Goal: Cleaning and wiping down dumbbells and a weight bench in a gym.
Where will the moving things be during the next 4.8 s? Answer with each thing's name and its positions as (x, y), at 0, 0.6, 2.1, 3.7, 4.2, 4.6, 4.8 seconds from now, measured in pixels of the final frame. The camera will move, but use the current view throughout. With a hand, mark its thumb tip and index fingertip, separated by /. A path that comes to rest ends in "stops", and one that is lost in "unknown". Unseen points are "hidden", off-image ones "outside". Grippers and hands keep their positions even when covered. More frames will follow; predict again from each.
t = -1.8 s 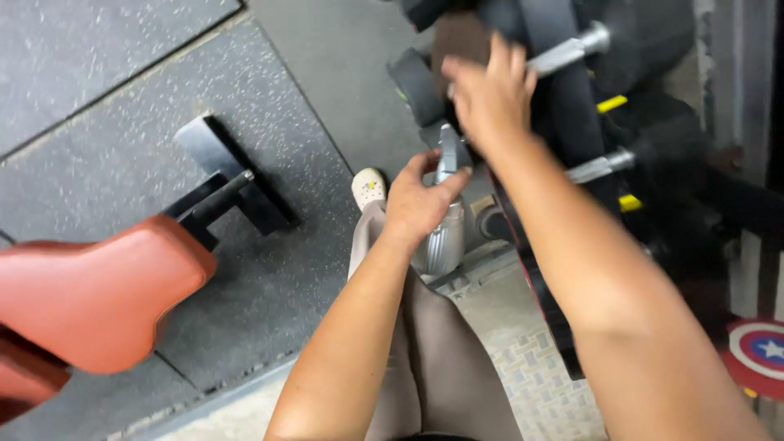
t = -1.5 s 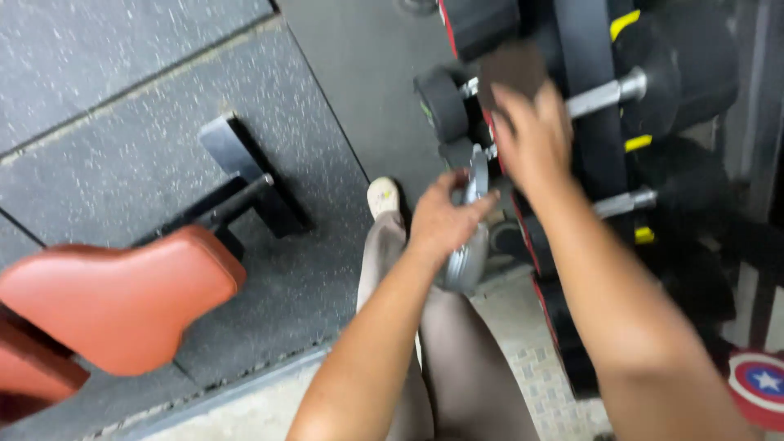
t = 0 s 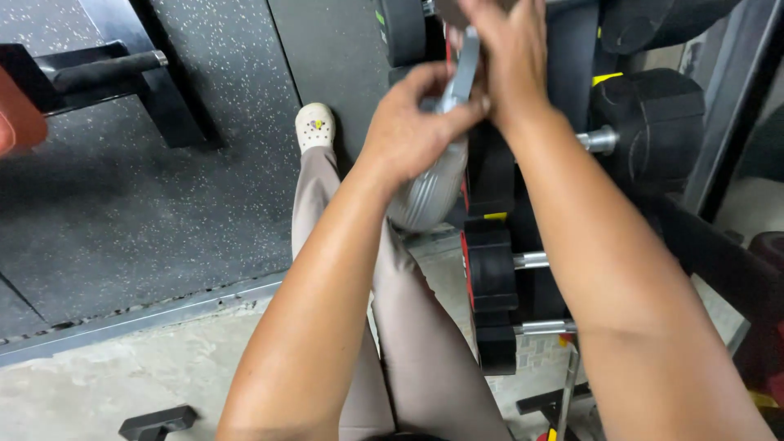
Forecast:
gray ribbed spray bottle: (437, 165) (421, 178) (440, 189) (546, 61) (560, 75) (557, 78) (571, 90)
brown cleaning cloth: (463, 12) (465, 6) (552, 113) hidden (673, 28) outside outside
left hand: (481, 100)/(456, 70) (432, 116)/(412, 99) (471, 135)/(436, 102) (639, 12)/outside outside (634, 10)/(585, 9) (646, 20)/(609, 22)
right hand: (438, 28)/outside (461, 73)/(466, 28) (511, 138)/(507, 84) unknown

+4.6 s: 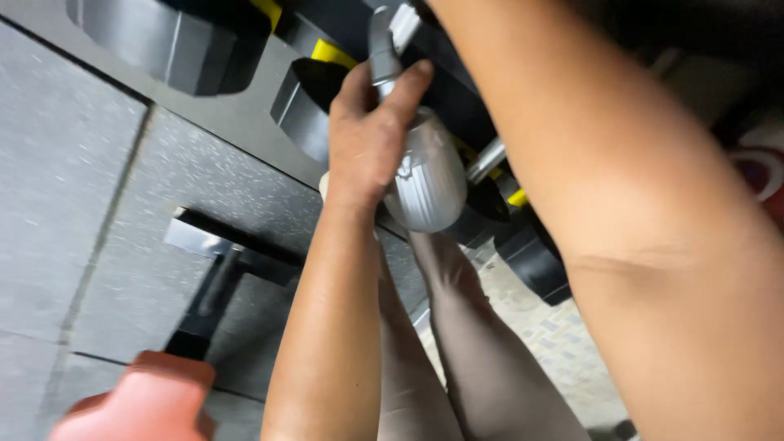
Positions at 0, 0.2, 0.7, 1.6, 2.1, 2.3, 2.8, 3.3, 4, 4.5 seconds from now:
gray ribbed spray bottle: (419, 149) (422, 177) (395, 158) (258, 88) (230, 180) (256, 208) (336, 327) hidden hidden hidden
brown cleaning cloth: outside outside (475, 36) outside outside (519, 214) hidden hidden hidden hidden
left hand: (422, 69)/(402, 69) (426, 92)/(413, 93) (436, 73)/(414, 56) (307, 3)/outside (298, 75)/(277, 22) (336, 95)/(301, 10) unknown

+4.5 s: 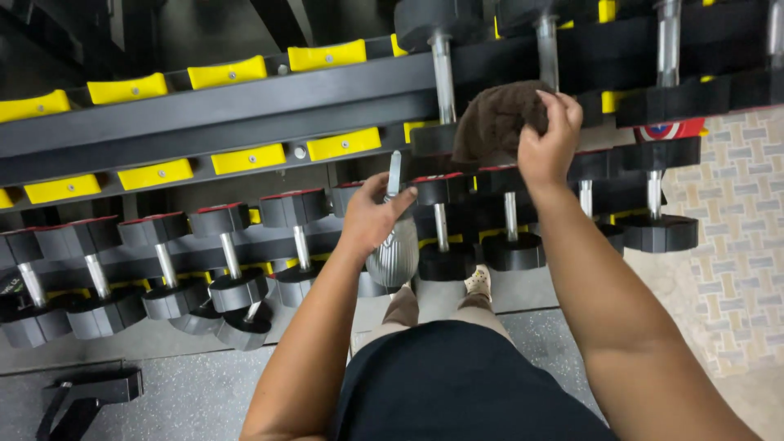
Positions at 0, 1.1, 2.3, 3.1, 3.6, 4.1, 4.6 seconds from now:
gray ribbed spray bottle: (393, 239) (417, 222) (410, 187) (419, 92) (420, 97) (383, 132) (438, 134)
brown cleaning cloth: (500, 120) (482, 111) (441, 85) (470, 2) outside (406, 26) (481, 29)
left hand: (413, 192)/(394, 177) (438, 175)/(417, 164) (433, 140)/(410, 130) (450, 40)/(427, 36) (446, 48)/(423, 50) (401, 73)/(377, 67) (462, 83)/(437, 77)
right hand: (524, 127)/(532, 95) (472, 122)/(480, 103) (433, 105)/(432, 83) (461, 44)/outside (458, 34)/outside (380, 61)/(380, 45) (473, 42)/(474, 32)

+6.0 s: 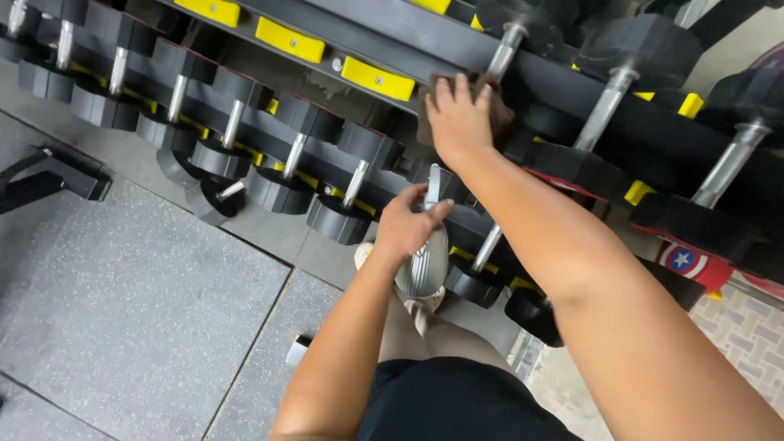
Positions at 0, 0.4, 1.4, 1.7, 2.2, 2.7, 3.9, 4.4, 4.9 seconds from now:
gray ribbed spray bottle: (424, 249) (407, 260) (416, 318) (440, 316) (417, 316) (415, 328) (398, 307) (354, 285) (344, 291)
brown cleaning cloth: (466, 108) (476, 118) (489, 177) (440, 213) (386, 240) (421, 250) (320, 229) (306, 205) (327, 211)
left hand: (449, 203)/(430, 188) (430, 214)/(412, 195) (419, 279)/(404, 270) (431, 281)/(416, 277) (399, 290)/(390, 290) (393, 305)/(391, 305) (373, 284)/(368, 282) (336, 260)/(333, 262) (325, 261)/(326, 263)
right hand: (439, 122)/(432, 98) (494, 175)/(474, 151) (475, 201)/(466, 187) (439, 214)/(441, 190) (400, 267)/(385, 258) (431, 262)/(429, 252) (365, 249)/(346, 246) (315, 227)/(302, 213) (353, 243)/(328, 236)

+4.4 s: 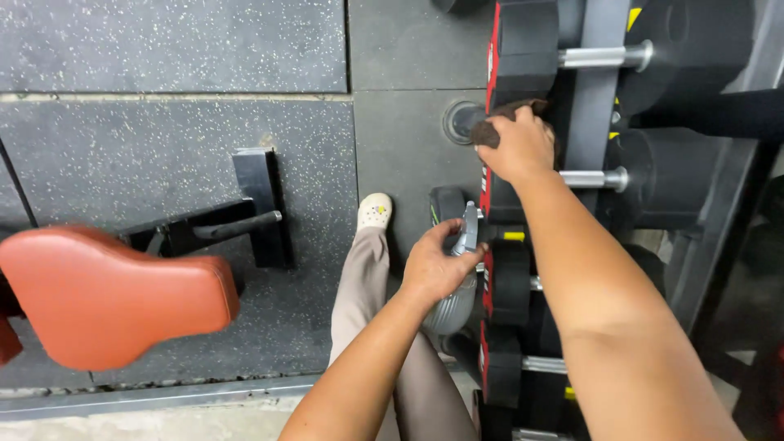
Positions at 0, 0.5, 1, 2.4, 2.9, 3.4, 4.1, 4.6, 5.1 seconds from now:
gray ribbed spray bottle: (456, 288) (447, 286) (410, 298) (489, 297) (507, 278) (543, 268) (480, 351) outside outside
brown cleaning cloth: (508, 123) (519, 168) (479, 161) (594, 192) (565, 194) (695, 122) (633, 231) (390, 426) outside
left hand: (483, 248)/(458, 224) (479, 241)/(455, 218) (438, 258)/(417, 235) (535, 265)/(507, 231) (562, 250)/(536, 215) (599, 251)/(574, 217) (529, 316)/(497, 264) outside outside
right hand: (478, 153)/(488, 119) (487, 225)/(482, 187) (461, 195)/(468, 187) (576, 203)/(605, 201) (561, 206)/(551, 199) (617, 146)/(648, 124) (586, 236)/(625, 212) outside/(407, 394) outside

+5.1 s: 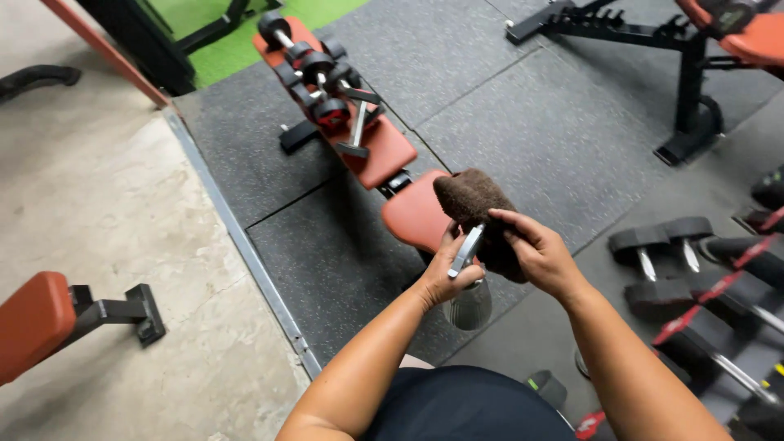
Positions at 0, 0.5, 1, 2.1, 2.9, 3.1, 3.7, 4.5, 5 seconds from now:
gray ribbed spray bottle: (467, 288) (351, 237) (381, 227) (549, 187) (638, 118) (642, 84) outside outside outside
brown cleaning cloth: (484, 218) (390, 182) (410, 150) (572, 185) (720, 100) (713, 62) outside outside outside
left hand: (481, 273)/(481, 233) (372, 216)/(370, 194) (409, 215)/(405, 189) (586, 178)/(589, 163) (663, 99)/(660, 89) (662, 63)/(668, 54) outside outside outside
right hand: (509, 235)/(494, 216) (417, 169)/(415, 152) (426, 130)/(427, 104) (548, 190)/(556, 167) (734, 88)/(738, 67) (733, 45)/(734, 28) outside outside outside

